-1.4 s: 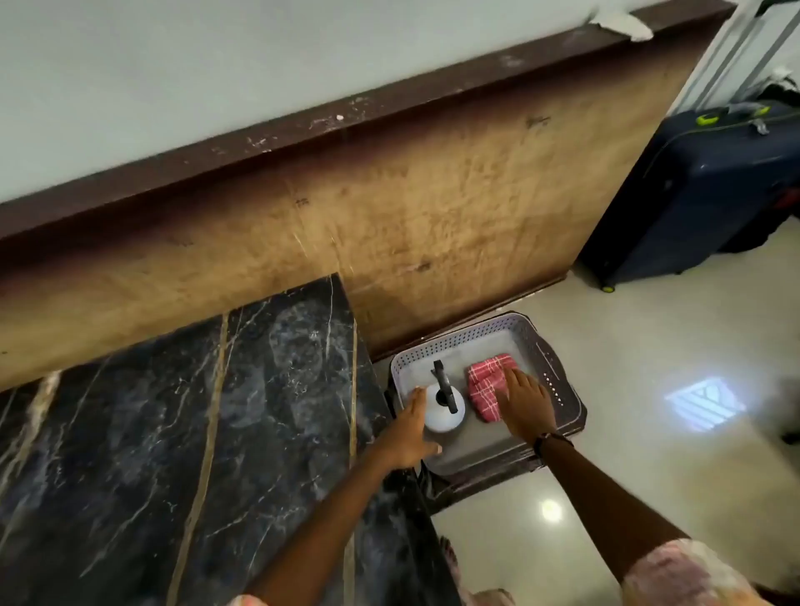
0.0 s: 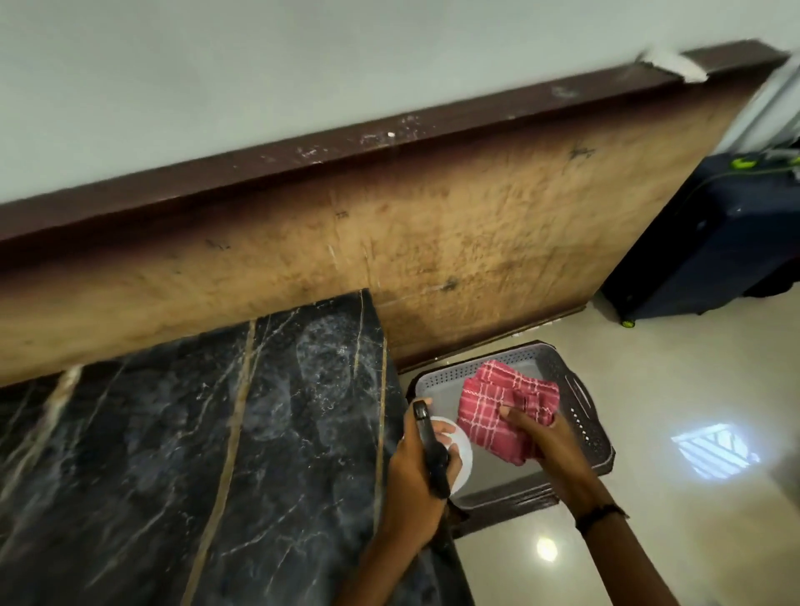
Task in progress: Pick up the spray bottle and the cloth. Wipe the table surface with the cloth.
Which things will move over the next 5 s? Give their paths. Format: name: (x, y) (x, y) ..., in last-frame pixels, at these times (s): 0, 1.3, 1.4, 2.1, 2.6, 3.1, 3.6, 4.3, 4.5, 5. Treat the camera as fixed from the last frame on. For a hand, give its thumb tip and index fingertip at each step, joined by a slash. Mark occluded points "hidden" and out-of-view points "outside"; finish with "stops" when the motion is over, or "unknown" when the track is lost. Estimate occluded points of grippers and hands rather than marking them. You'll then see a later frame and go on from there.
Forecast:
white spray bottle with black trigger head: (448, 456) outside outside outside outside outside outside outside outside outside
red checked cloth: (505, 410) outside outside outside outside outside outside outside outside outside
left hand: (457, 447)/(437, 412) outside outside outside outside outside outside outside outside outside
right hand: (502, 415)/(512, 390) outside outside outside outside outside outside outside outside outside

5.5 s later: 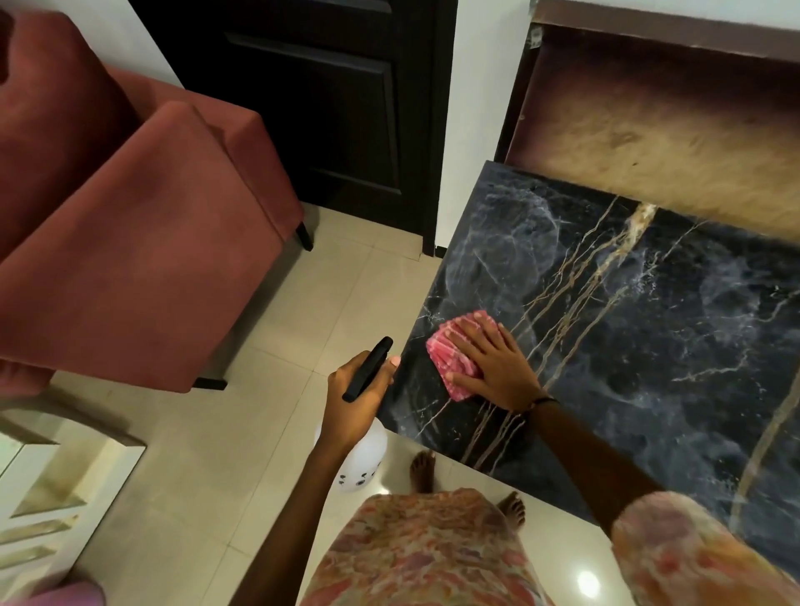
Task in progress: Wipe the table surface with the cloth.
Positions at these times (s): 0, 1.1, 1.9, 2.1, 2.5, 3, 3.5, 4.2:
white spray bottle with black trigger head: (365, 442) (388, 401) (427, 373) (440, 362) (455, 333) (472, 306) (477, 288) (476, 292)
red checked cloth: (461, 354) (438, 376) (474, 360) (496, 318) (463, 297) (480, 245) (524, 262) (533, 222)
left hand: (393, 359)/(390, 379) (410, 326)/(410, 345) (446, 305)/(446, 323) (461, 297)/(464, 307) (480, 269)/(479, 266) (498, 242)/(494, 250) (498, 228)/(497, 239) (490, 248)/(493, 243)
right hand: (449, 375)/(453, 336) (430, 406)/(425, 369) (468, 389)/(457, 351) (488, 342)/(483, 305) (448, 324)/(445, 295) (471, 263)/(471, 242) (516, 275)/(514, 247) (522, 232)/(526, 207)

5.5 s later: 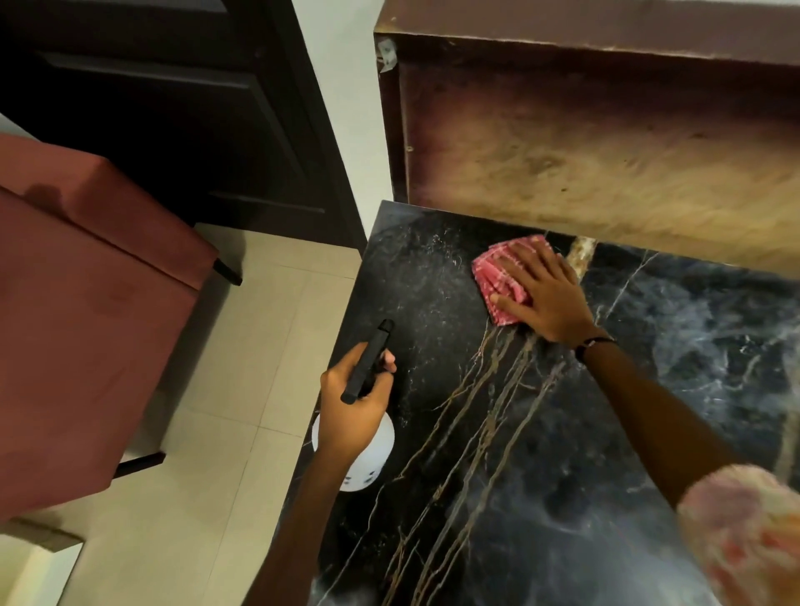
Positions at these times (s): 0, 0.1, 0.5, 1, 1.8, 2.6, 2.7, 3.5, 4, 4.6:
white spray bottle with black trigger head: (369, 444) (374, 441) (412, 429) (431, 425) (444, 471) (423, 544) (419, 557) outside outside outside
red checked cloth: (514, 277) (506, 252) (494, 306) (506, 268) (530, 368) (557, 441) (561, 411) (546, 448) (557, 561) outside
left hand: (384, 370)/(394, 359) (388, 367)/(398, 358) (429, 359)/(442, 351) (454, 354)/(466, 348) (473, 396)/(486, 392) (461, 456)/(475, 457) (458, 468)/(472, 467) (433, 578)/(445, 580) outside outside
right hand: (496, 294)/(503, 256) (484, 264)/(499, 231) (484, 333)/(482, 288) (490, 290)/(497, 252) (516, 396)/(520, 347) (536, 466)/(542, 410) (536, 427)/(548, 384) (511, 462)/(528, 418) (533, 590)/(543, 520) outside

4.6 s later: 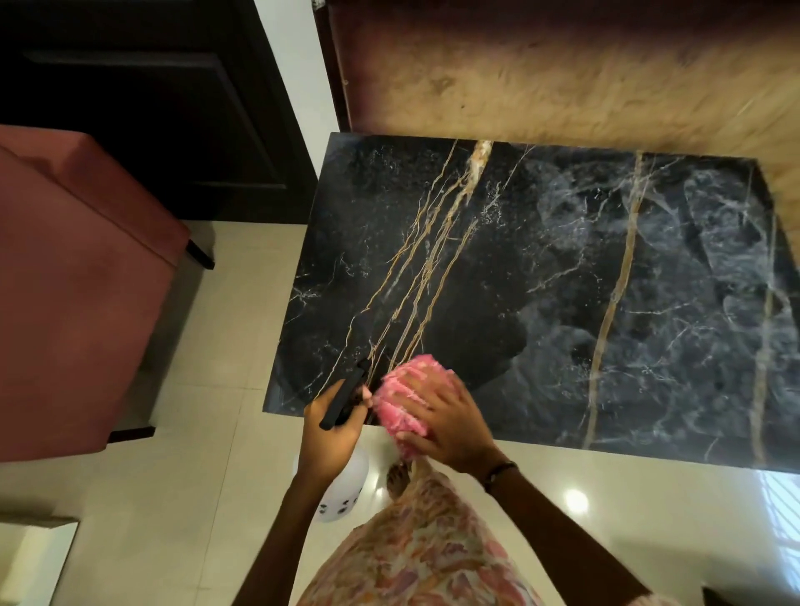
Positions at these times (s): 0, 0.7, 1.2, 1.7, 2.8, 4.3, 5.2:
white spray bottle with black trigger head: (344, 475) (365, 480) (418, 469) (495, 458) (561, 424) (519, 316) (517, 268)
red checked cloth: (411, 399) (454, 410) (485, 387) (571, 369) (650, 365) (583, 255) (536, 218)
left hand: (363, 401)/(371, 398) (385, 407)/(394, 407) (434, 400)/(448, 398) (505, 389)/(520, 387) (563, 358)/(582, 355) (540, 268)/(544, 269) (537, 227)/(542, 230)
right hand: (400, 430)/(397, 391) (445, 440)/(442, 400) (474, 409)/(472, 376) (557, 385)/(557, 353) (649, 385)/(629, 350) (575, 272)/(570, 246) (527, 231)/(522, 211)

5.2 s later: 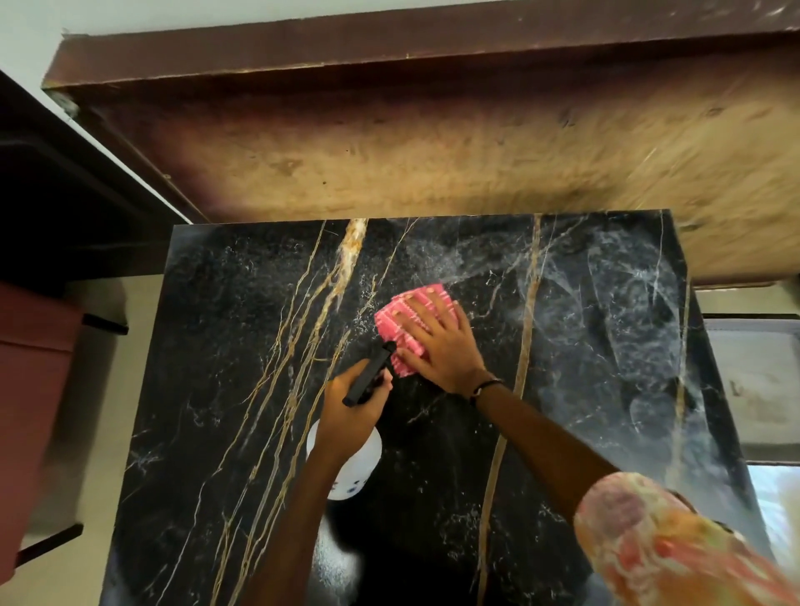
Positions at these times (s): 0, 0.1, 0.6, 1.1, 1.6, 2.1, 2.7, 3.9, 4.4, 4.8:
white spray bottle with black trigger head: (358, 452) (357, 443) (350, 412) (345, 387) (327, 372) (330, 388) (414, 378) (496, 409) (515, 449) (533, 489)
red checked cloth: (414, 326) (418, 354) (431, 271) (455, 269) (406, 285) (349, 263) (460, 228) (548, 252) (582, 338) (536, 389)
left hand: (387, 383)/(394, 385) (387, 374)/(392, 375) (379, 344)/(386, 340) (370, 321)/(378, 318) (355, 306)/(361, 302) (354, 318)/(361, 317) (434, 311)/(446, 309) (509, 339)/(521, 341) (527, 372)/(542, 374) (544, 407)/(556, 413)
right hand: (401, 349)/(400, 314) (408, 379)/(397, 340) (414, 286)/(419, 258) (443, 285)/(445, 252) (397, 304)/(391, 270) (343, 291)/(336, 255) (444, 241)/(445, 213) (532, 265)/(533, 241) (575, 357)/(565, 320) (525, 415)/(512, 377)

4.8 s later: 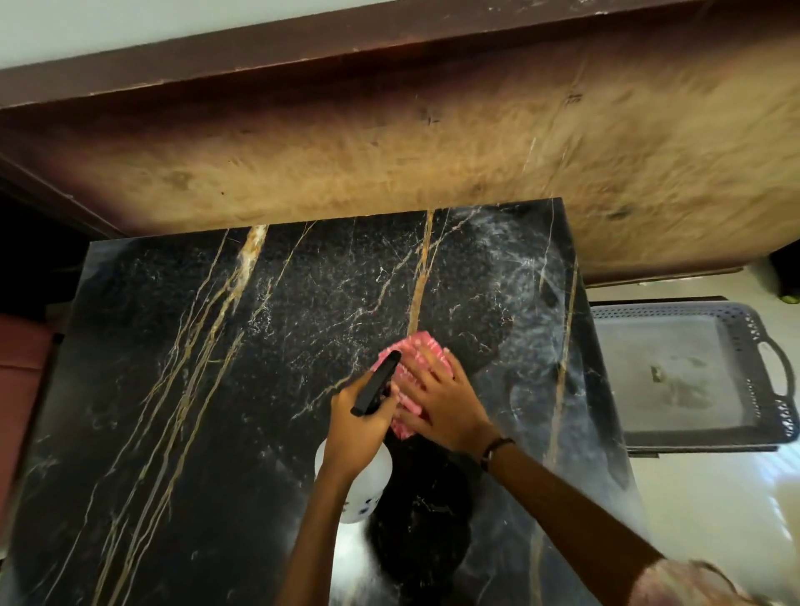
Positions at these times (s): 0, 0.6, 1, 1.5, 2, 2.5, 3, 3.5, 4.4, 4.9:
white spray bottle with black trigger head: (366, 475) (374, 541) (378, 579) outside outside outside outside outside (516, 541) (484, 452)
red checked cloth: (412, 380) (429, 420) (490, 424) (496, 554) (448, 585) (492, 555) (597, 533) (605, 489) (531, 420) (511, 303)
left hand: (392, 395)/(397, 400) (398, 447)/(405, 456) (402, 480)/(412, 480) (376, 545)/(383, 549) outside outside outside (499, 586)/(517, 595) (531, 449)/(546, 457) (504, 370)/(510, 375)
right hand: (398, 406)/(392, 370) (410, 450)/(404, 407) (474, 447)/(476, 404) (486, 589)/(477, 532) outside/(434, 563) (474, 586)/(480, 528) (568, 548)/(586, 496) (580, 503)/(583, 455) (522, 449)/(506, 406) (498, 324)/(494, 293)

